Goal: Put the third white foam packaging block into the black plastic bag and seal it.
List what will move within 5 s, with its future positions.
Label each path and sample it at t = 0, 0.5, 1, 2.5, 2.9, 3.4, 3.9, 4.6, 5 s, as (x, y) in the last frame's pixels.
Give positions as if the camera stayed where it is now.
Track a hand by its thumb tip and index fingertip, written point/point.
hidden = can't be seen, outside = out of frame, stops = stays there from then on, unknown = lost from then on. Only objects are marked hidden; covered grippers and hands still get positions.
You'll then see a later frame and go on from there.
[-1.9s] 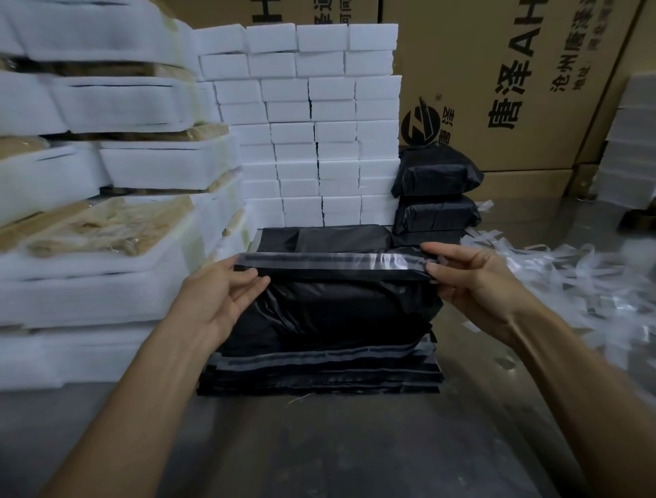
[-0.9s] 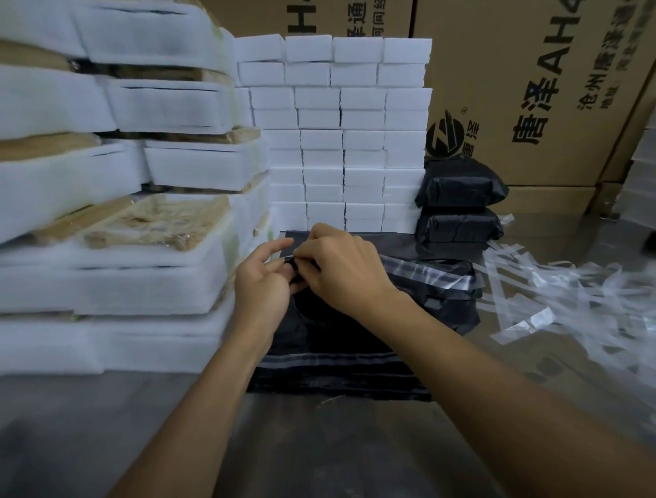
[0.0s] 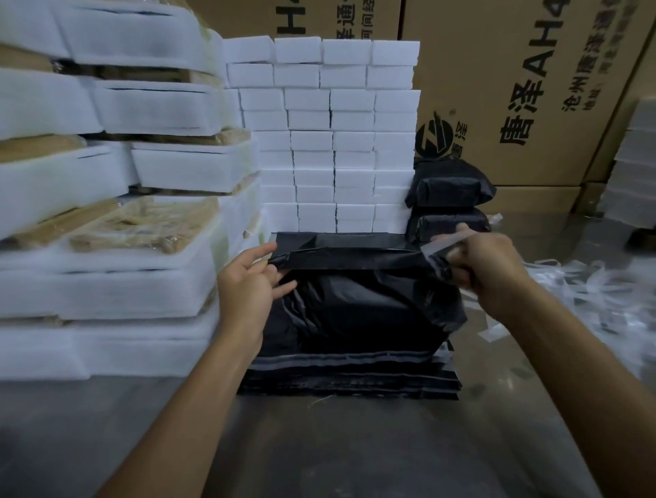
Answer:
translucent adhesive liner strip: (443, 244) (468, 274) hidden hidden hidden hidden hidden hidden hidden
left hand: (266, 270)/(276, 244) (265, 273)/(276, 246) (298, 309)/(303, 273) (278, 252)/(281, 286) (281, 256)/(288, 286) (293, 287)/(299, 282) (323, 249)/(335, 252) (363, 273)/(355, 249) (364, 257)/(341, 240)
right hand: (464, 241)/(444, 236) (468, 308)/(480, 267) (415, 315)/(415, 284) (451, 250)/(444, 248) (440, 255)/(440, 275) (417, 277)/(434, 304) (403, 251)/(397, 257) (357, 287)/(351, 258) (360, 269)/(364, 243)

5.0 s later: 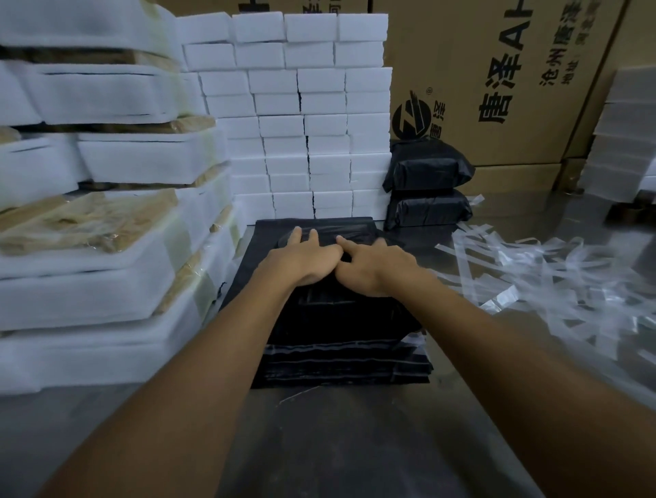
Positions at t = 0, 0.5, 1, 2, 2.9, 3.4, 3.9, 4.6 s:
filled black plastic mailer bag: (340, 296) (342, 285) (338, 283) (336, 286) (338, 285) (335, 277) (337, 249) (481, 158)
left hand: (336, 245)/(314, 229) (328, 231)/(317, 255) (284, 235)/(280, 255) (269, 307)/(275, 281) (316, 265)/(314, 275) (307, 265)/(305, 258) (306, 245)/(285, 246) (338, 290)/(320, 274)
right hand: (331, 258)/(337, 231) (338, 234)/(365, 238) (383, 235)/(374, 250) (382, 260)/(365, 258) (361, 260)/(359, 255) (378, 257)/(366, 243) (401, 235)/(375, 246) (480, 167)/(475, 185)

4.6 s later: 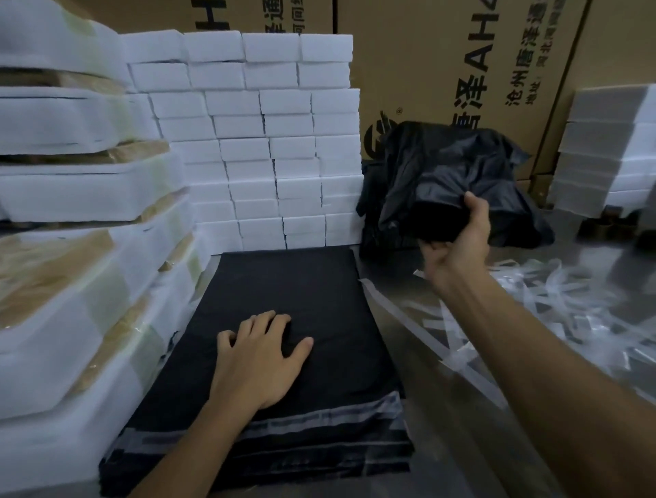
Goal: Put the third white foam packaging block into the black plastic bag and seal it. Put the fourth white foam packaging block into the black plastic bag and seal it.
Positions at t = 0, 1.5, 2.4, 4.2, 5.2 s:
filled black plastic mailer bag: (456, 185) (405, 149) stops
white foam block with wooden frame: (56, 308) (56, 308) (56, 308) (202, 291) (403, 280)
black plastic mailer bag: (292, 334) (292, 334) (292, 334) (292, 334) (279, 328)
left hand: (308, 335)/(290, 313) (310, 331)/(294, 307) (298, 360)/(287, 340) (276, 368)/(263, 350) (312, 376)/(305, 370)
right hand: (456, 195)/(451, 211) (370, 194)/(389, 178) (302, 352)/(308, 324) (170, 272)/(146, 285) (447, 279)/(416, 279)

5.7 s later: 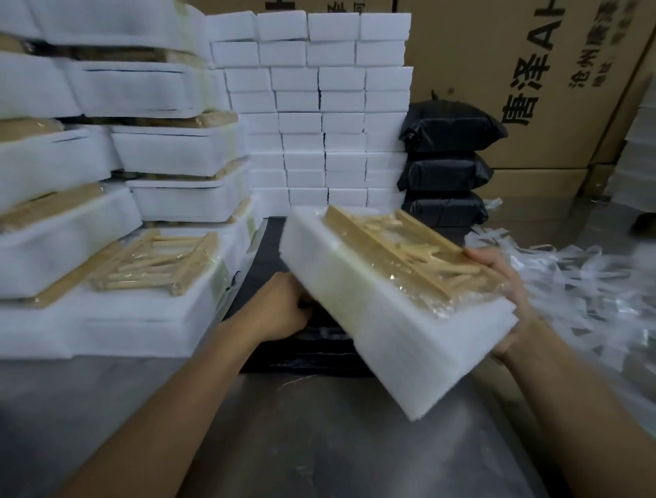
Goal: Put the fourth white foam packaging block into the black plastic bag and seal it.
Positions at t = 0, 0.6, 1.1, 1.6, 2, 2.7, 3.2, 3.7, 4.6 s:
white foam block with wooden frame: (416, 282) (391, 317) (398, 305) (387, 312) (385, 326) (384, 317) (381, 314) (377, 309) (360, 317)
black plastic mailer bag: (273, 257) (315, 229) (326, 221) (340, 225) (350, 229) (359, 225) (359, 224) (335, 228) (318, 237)
left hand: (301, 305)/(305, 313) (309, 256)/(331, 224) (274, 234)/(299, 236) (272, 253)/(328, 221) (266, 260)/(337, 215) (288, 265)/(348, 213) (294, 279)/(350, 216) (274, 298)/(315, 241) (301, 313)/(292, 259)

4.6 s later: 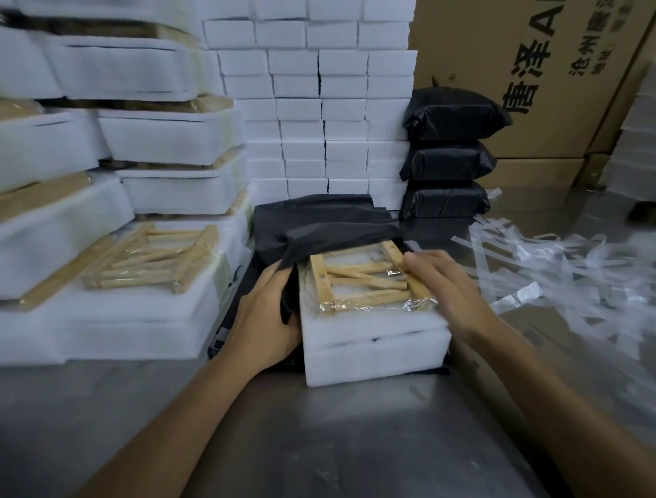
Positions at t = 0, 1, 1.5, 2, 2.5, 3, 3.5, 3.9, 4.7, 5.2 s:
white foam block with wooden frame: (373, 311) (372, 312) (374, 307) (378, 293) (343, 268) (358, 263) (340, 278) (332, 284) (330, 282) (356, 275)
black plastic mailer bag: (328, 228) (329, 226) (332, 224) (327, 219) (330, 209) (324, 211) (336, 221) (318, 223) (312, 236) (337, 243)
left hand: (310, 308)/(300, 252) (318, 408)/(304, 289) (324, 393)/(304, 280) (320, 333)/(318, 314) (280, 286)/(282, 326) (316, 309)/(302, 332) (303, 299)/(296, 308) (296, 305)/(253, 256) (291, 301)/(290, 306) (343, 287)/(313, 214)
right hand: (410, 247)/(392, 266) (390, 297)/(382, 263) (397, 286)/(387, 271) (425, 286)/(420, 296) (393, 299)/(397, 297) (416, 288)/(412, 289) (409, 287)/(389, 250) (359, 295)/(421, 214) (334, 303)/(343, 202) (376, 253)/(374, 226)

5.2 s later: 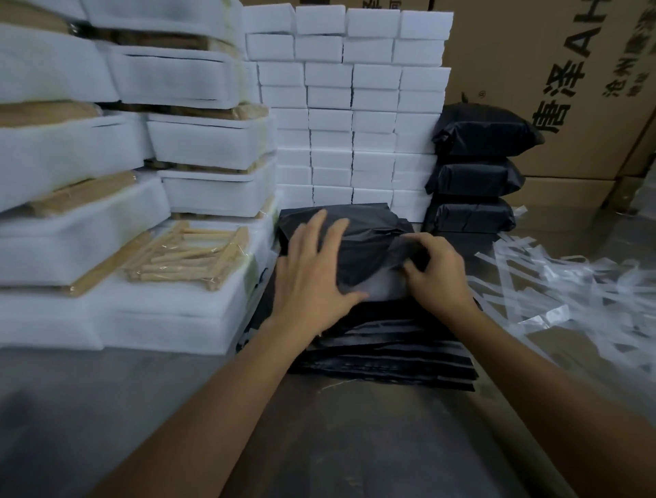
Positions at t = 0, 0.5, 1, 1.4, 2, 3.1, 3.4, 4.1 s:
black plastic mailer bag: (364, 252) (363, 258) (360, 262) (364, 266) (369, 264) (362, 283) (366, 284) (364, 296)
left hand: (369, 296)/(343, 222) (363, 277)/(337, 227) (318, 289)/(315, 280) (306, 286)/(318, 293) (369, 284)/(361, 219) (294, 315)/(334, 292) (313, 255)/(317, 259) (329, 194)/(317, 203)
right hand: (401, 264)/(401, 237) (398, 304)/(392, 269) (368, 292)/(400, 255) (385, 279)/(410, 262) (412, 282)/(403, 250) (424, 323)/(410, 297) (415, 268)/(420, 291) (391, 214)/(396, 212)

